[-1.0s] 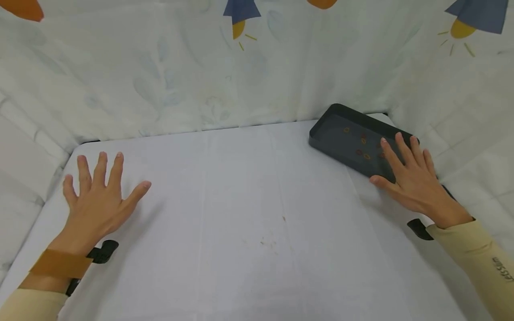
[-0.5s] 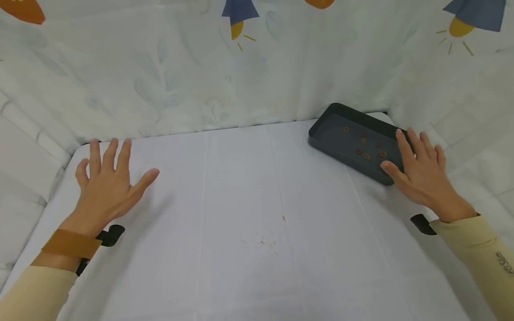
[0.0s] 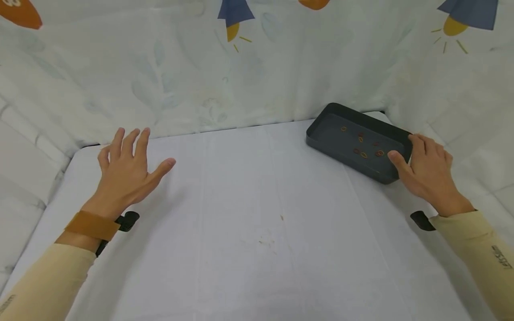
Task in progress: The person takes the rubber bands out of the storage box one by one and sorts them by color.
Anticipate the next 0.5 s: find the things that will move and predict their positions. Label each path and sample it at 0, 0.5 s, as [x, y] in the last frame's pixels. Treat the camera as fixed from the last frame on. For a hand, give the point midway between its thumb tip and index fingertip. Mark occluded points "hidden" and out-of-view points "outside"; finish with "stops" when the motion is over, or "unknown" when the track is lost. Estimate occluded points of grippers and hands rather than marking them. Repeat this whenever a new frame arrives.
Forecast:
left hand: [146, 144] [177, 135]

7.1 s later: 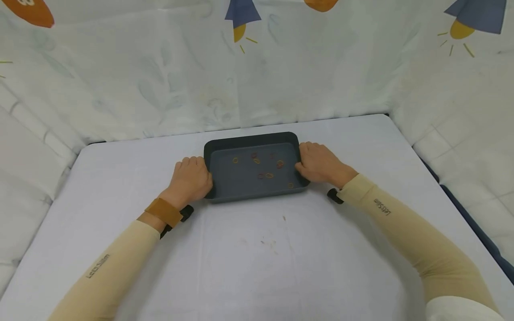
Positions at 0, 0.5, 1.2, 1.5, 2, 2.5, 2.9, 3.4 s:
dark gray storage tray: [255, 167] [248, 171] [246, 182] [247, 187] [248, 191] [248, 196] stops
left hand: [193, 174] [184, 179] [181, 190] [181, 195] [181, 199] [179, 204] [184, 198] [183, 191]
right hand: [295, 159] [288, 163] [290, 176] [292, 181] [295, 186] [295, 191] [293, 188] [283, 174]

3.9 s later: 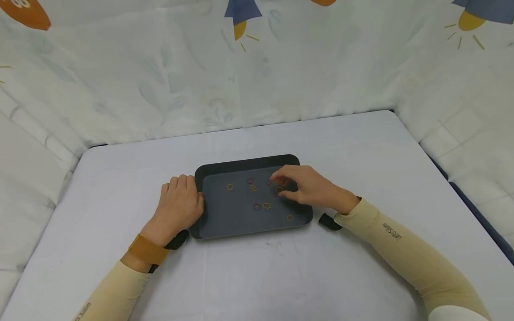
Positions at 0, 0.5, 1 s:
right hand: [269, 190] [273, 210] [278, 220]

